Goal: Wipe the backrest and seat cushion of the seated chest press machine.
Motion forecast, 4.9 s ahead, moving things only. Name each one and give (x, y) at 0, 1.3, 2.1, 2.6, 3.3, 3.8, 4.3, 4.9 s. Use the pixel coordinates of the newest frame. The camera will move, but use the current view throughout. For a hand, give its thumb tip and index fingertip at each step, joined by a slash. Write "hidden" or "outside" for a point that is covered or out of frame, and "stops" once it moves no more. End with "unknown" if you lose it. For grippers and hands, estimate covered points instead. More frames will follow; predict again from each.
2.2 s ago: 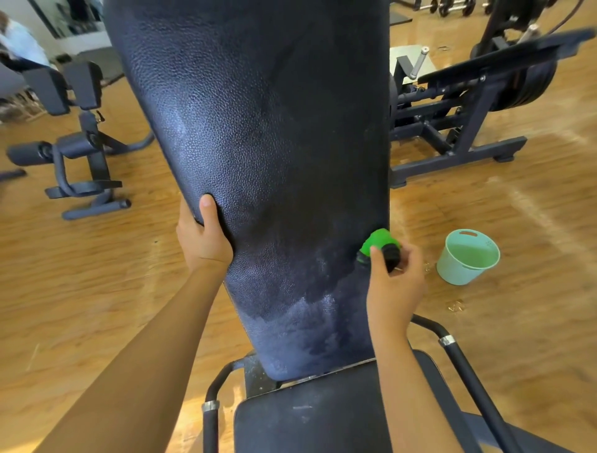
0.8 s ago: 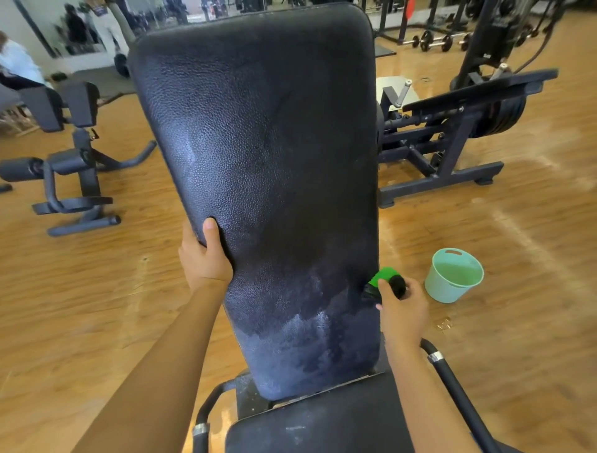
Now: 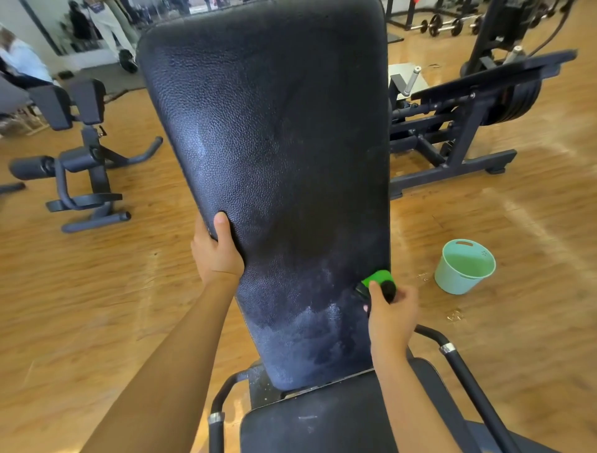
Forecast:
green and black towel: (377, 287) (341, 339) (308, 343) (296, 335) (264, 325) (256, 342) (267, 377) (282, 356)
left hand: (215, 214)/(213, 204) (214, 211)/(217, 205) (213, 219)/(221, 207) (212, 218)/(223, 215) (215, 217)/(220, 211) (214, 217)/(223, 212) (215, 213)/(228, 219) (212, 215)/(224, 229)
right hand: (374, 280)/(387, 283) (338, 335)/(351, 341) (304, 338)/(317, 344) (291, 331)/(305, 337) (259, 319)/(270, 326) (254, 337)/(264, 345) (264, 369)/(274, 376) (276, 352)/(289, 357)

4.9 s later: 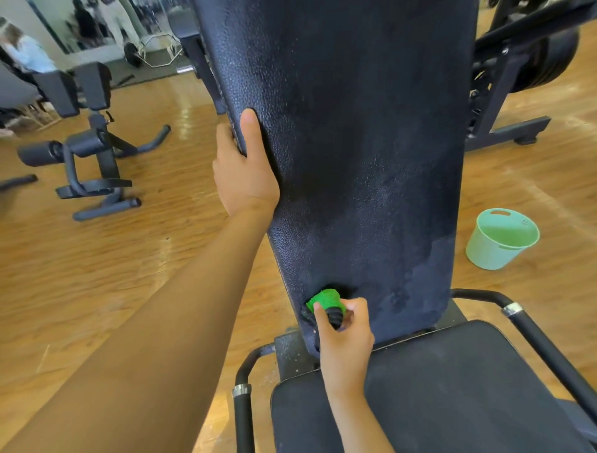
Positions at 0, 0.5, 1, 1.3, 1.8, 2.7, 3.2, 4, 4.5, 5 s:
green and black towel: (325, 308) (351, 346) (351, 309) (369, 342) (388, 315) (424, 299) (436, 297) (454, 296) (468, 232) (450, 324)
left hand: (237, 113)/(251, 139) (274, 226)/(284, 230) (272, 228)/(273, 226) (273, 230)/(276, 230) (273, 231)/(273, 230) (273, 233)/(279, 240) (273, 235)/(281, 241) (264, 239)/(285, 244) stops
right hand: (316, 304)/(334, 310) (347, 342)/(359, 345) (341, 307)/(358, 313) (364, 335)/(376, 339) (381, 311)/(396, 311) (418, 292)/(430, 292) (430, 291)/(441, 296) (446, 287)/(456, 293) (461, 226)/(466, 226) (446, 320)/(448, 319)

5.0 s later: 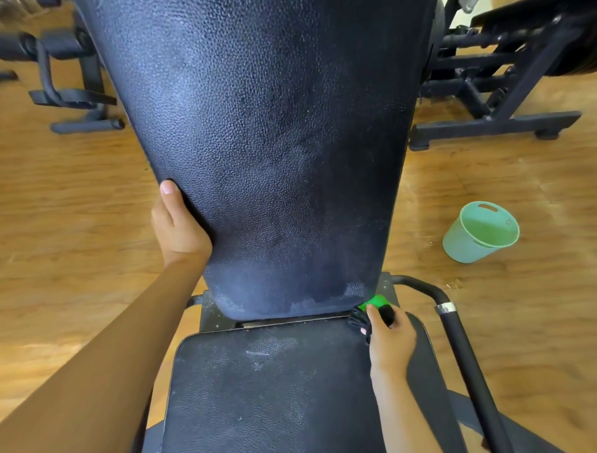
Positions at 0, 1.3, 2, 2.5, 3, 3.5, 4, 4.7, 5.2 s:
green and black towel: (374, 311) (347, 314) (355, 298) (323, 291) (311, 322) (291, 327) (279, 307) (242, 329) (221, 294)
left hand: (160, 187)/(189, 193) (163, 186)/(188, 203) (164, 187)/(193, 198) (165, 188)/(194, 194) (168, 188)/(196, 193) (170, 187)/(191, 202) (168, 189)/(198, 193) (166, 188)/(194, 200) (162, 181)/(201, 178)
right hand: (371, 307)/(374, 305) (345, 308)/(353, 312) (355, 290)/(364, 289) (319, 285)/(330, 289) (312, 313)/(322, 318) (290, 318)/(298, 323) (272, 299)/(282, 304) (238, 322)/(250, 322) (215, 283)/(229, 289)

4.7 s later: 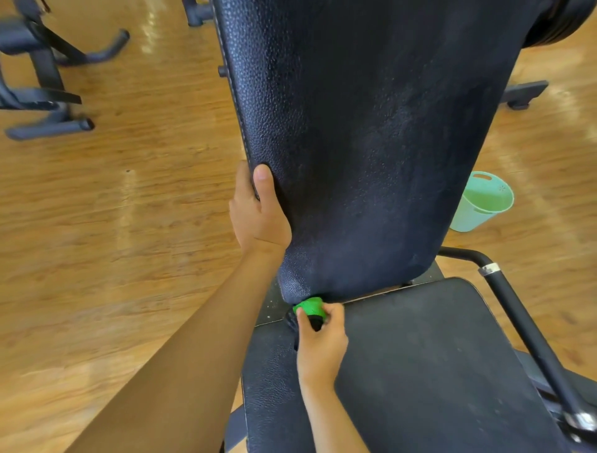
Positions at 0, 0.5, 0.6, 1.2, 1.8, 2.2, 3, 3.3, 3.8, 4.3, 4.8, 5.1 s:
green and black towel: (308, 314) (296, 278) (300, 260) (321, 282) (331, 291) (352, 263) (348, 217) (442, 102) (394, 152) (417, 136) (360, 190) (353, 209)
left hand: (253, 168)/(264, 182) (258, 158)/(263, 159) (255, 164)/(271, 169) (261, 162)/(262, 169) (261, 163)/(265, 176) (256, 161)/(255, 164) (258, 174)/(248, 196) (251, 182)/(247, 200) (256, 184)/(257, 197) (262, 178)/(257, 195) (258, 177)/(253, 179) (260, 175)/(257, 182)
right hand: (301, 307)/(315, 306) (289, 269)/(303, 273) (285, 255)/(304, 257) (315, 274)/(330, 276) (325, 282)/(340, 282) (346, 255)/(361, 253) (332, 215)/(348, 202) (436, 88)/(455, 96) (379, 140)/(394, 138) (402, 130)/(420, 113) (347, 196)/(360, 163) (339, 213)/(352, 185)

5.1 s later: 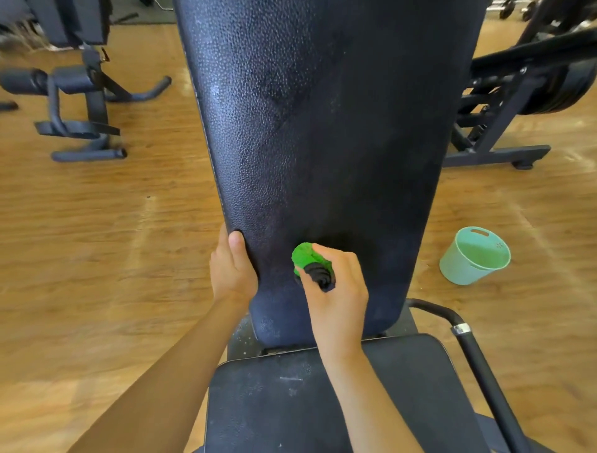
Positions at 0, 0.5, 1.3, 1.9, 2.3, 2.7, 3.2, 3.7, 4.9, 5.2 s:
green and black towel: (312, 265) (399, 294) (413, 298) (394, 298) (389, 325) (423, 285) (378, 344) (270, 342) (266, 387) (362, 352)
left hand: (233, 232)/(240, 232) (235, 256)/(257, 254) (243, 282)/(258, 273) (244, 284)/(260, 274) (243, 283)/(252, 267) (240, 284)/(245, 267) (239, 355)/(238, 340) (223, 395)/(206, 379) (226, 394)/(208, 383) (226, 394)/(208, 384)
right hand: (300, 267)/(312, 245) (396, 288)/(406, 292) (408, 293)/(421, 289) (391, 288)/(403, 297) (385, 315)/(395, 323) (421, 275)/(429, 278) (376, 334)/(386, 334) (266, 336)/(277, 334) (261, 387)/(271, 379) (358, 350)/(369, 345)

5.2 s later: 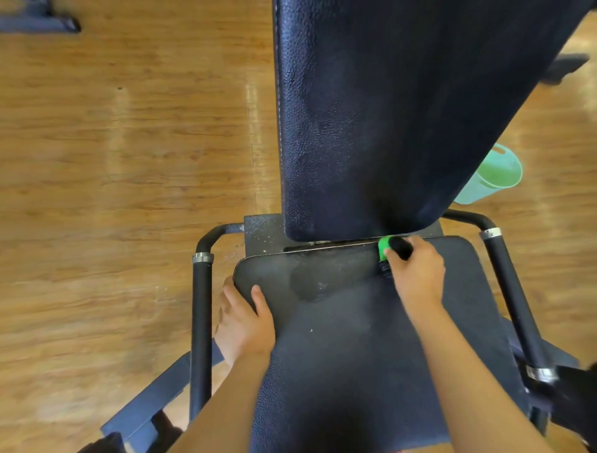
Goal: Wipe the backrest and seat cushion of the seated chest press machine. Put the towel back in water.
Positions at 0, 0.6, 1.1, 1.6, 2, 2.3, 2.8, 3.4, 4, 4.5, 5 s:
green and black towel: (394, 250) (353, 339) (500, 441) outside outside hidden hidden outside outside outside outside
left hand: (252, 286)/(230, 278) (273, 319)/(243, 285) (382, 384)/(376, 326) outside outside outside outside outside outside outside outside
right hand: (390, 248)/(401, 244) (347, 331)/(363, 331) (487, 433)/(507, 433) outside outside unknown

